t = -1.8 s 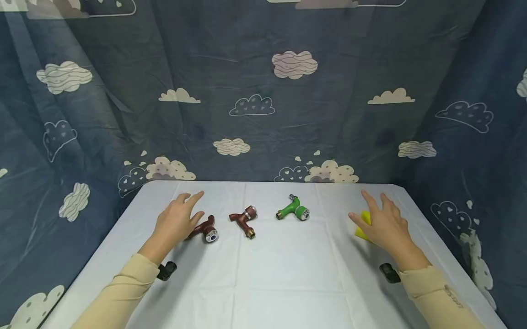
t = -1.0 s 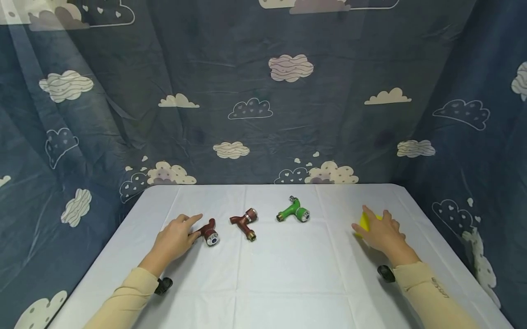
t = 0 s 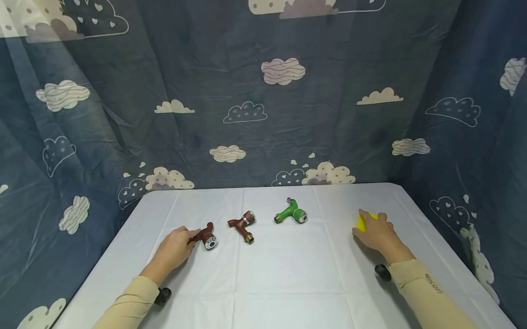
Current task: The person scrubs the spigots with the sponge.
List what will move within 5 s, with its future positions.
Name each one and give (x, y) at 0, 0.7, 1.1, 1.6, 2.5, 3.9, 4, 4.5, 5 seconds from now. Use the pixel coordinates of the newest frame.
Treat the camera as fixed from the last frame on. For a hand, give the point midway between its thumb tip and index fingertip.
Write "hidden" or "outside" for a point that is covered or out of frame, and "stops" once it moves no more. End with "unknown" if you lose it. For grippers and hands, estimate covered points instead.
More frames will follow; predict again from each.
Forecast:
brown spigot with chrome cap: (205, 236) (205, 236) (205, 236) (205, 236) (205, 236) (224, 224) (228, 224) (252, 229) (271, 239)
yellow sponge: (365, 222) (365, 222) (365, 222) (365, 223) (362, 218) (337, 223) (335, 223) (315, 229) (298, 237)
left hand: (206, 236) (206, 236) (206, 237) (206, 237) (207, 236) (231, 227) (236, 228) (260, 238) (280, 248)
right hand: (365, 219) (366, 220) (367, 221) (369, 219) (366, 211) (339, 216) (335, 218) (316, 227) (296, 238)

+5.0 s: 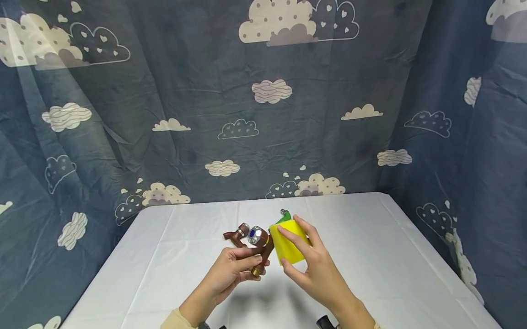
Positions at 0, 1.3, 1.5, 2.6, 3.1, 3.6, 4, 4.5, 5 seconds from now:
brown spigot with chrome cap: (264, 246) (260, 240) (262, 248) (261, 234) (262, 234) (267, 254) (270, 256) (258, 238) (261, 235)
yellow sponge: (289, 242) (274, 254) (280, 246) (276, 256) (273, 256) (286, 241) (286, 239) (272, 255) (262, 270)
left hand: (273, 254) (277, 257) (278, 259) (274, 249) (275, 252) (279, 261) (280, 265) (274, 260) (269, 246)
right hand: (287, 243) (275, 262) (281, 256) (276, 269) (275, 270) (287, 251) (287, 248) (273, 267) (264, 286)

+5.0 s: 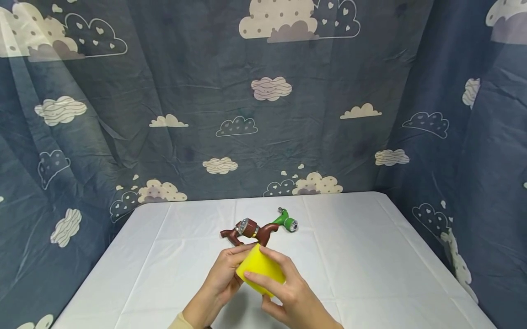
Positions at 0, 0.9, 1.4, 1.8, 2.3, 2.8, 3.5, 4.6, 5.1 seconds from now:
brown spigot with chrome cap: (259, 234) (255, 240) (263, 248) (263, 253) (268, 259) (266, 258) (245, 254) (251, 252) (242, 252)
yellow sponge: (261, 269) (276, 251) (290, 242) (291, 242) (288, 245) (285, 249) (272, 259) (278, 258) (274, 263)
left hand: (267, 245) (268, 255) (271, 257) (270, 260) (268, 257) (263, 256) (261, 249) (246, 239) (239, 235)
right hand: (263, 285) (278, 262) (293, 245) (296, 237) (292, 242) (287, 250) (273, 259) (280, 262) (277, 268)

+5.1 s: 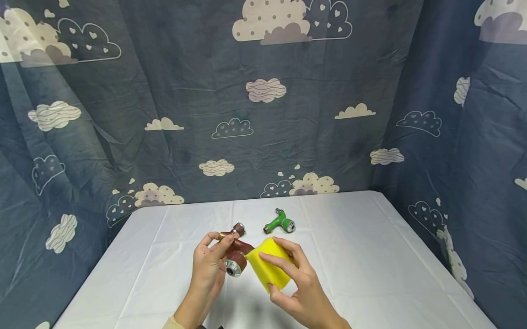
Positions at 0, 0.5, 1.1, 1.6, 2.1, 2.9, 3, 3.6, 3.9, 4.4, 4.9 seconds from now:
brown spigot with chrome cap: (239, 253) (236, 254) (236, 258) (234, 258) (244, 247) (249, 259) (250, 260) (249, 264) (247, 262) (252, 256) (246, 249)
yellow sponge: (270, 264) (265, 273) (257, 279) (257, 270) (270, 257) (280, 247) (281, 247) (283, 248) (282, 248) (278, 250) (273, 260)
left hand: (236, 236) (240, 236) (254, 240) (262, 242) (259, 244) (257, 245) (257, 247) (258, 255) (253, 248) (257, 241) (255, 241)
right hand: (273, 269) (267, 279) (261, 286) (261, 277) (272, 263) (282, 251) (283, 250) (295, 239) (293, 241) (281, 253) (274, 266)

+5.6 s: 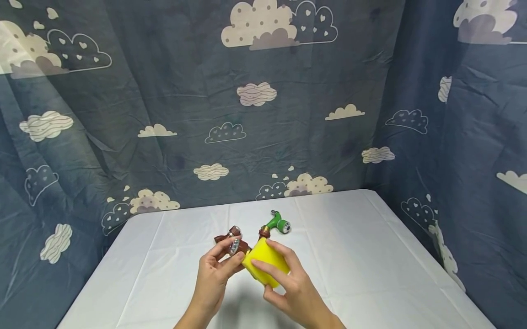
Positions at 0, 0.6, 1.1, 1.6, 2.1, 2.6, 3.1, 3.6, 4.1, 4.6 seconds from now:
brown spigot with chrome cap: (244, 249) (244, 255) (250, 267) (250, 270) (257, 265) (258, 256) (255, 248) (248, 241) (243, 251) (251, 246)
yellow sponge: (266, 262) (269, 259) (275, 252) (277, 250) (280, 245) (278, 248) (275, 257) (269, 259) (260, 262) (267, 253)
left hand: (251, 243) (251, 248) (252, 255) (248, 255) (251, 254) (253, 246) (248, 240) (243, 234) (251, 244) (257, 250)
right hand: (268, 273) (270, 268) (278, 259) (286, 244) (295, 237) (290, 238) (285, 247) (278, 253) (265, 265) (271, 254)

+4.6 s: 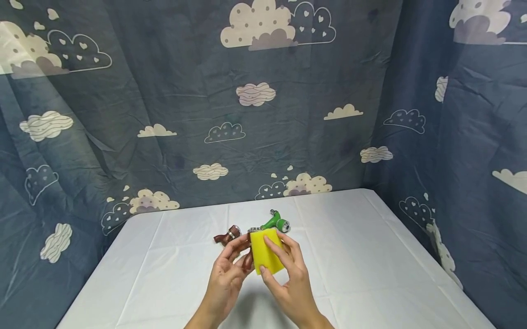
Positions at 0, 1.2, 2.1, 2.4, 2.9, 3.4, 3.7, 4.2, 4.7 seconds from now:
brown spigot with chrome cap: (250, 244) (242, 260) (249, 278) (249, 268) (250, 252) (249, 252) (247, 261) (246, 270) (214, 249)
yellow sponge: (267, 251) (269, 255) (277, 269) (277, 263) (275, 249) (273, 249) (271, 252) (273, 256) (273, 260)
left hand: (257, 249) (260, 258) (254, 274) (255, 264) (254, 251) (258, 251) (262, 261) (255, 270) (220, 249)
right hand: (270, 252) (270, 262) (285, 262) (288, 253) (285, 245) (276, 252) (273, 257) (277, 255) (277, 261)

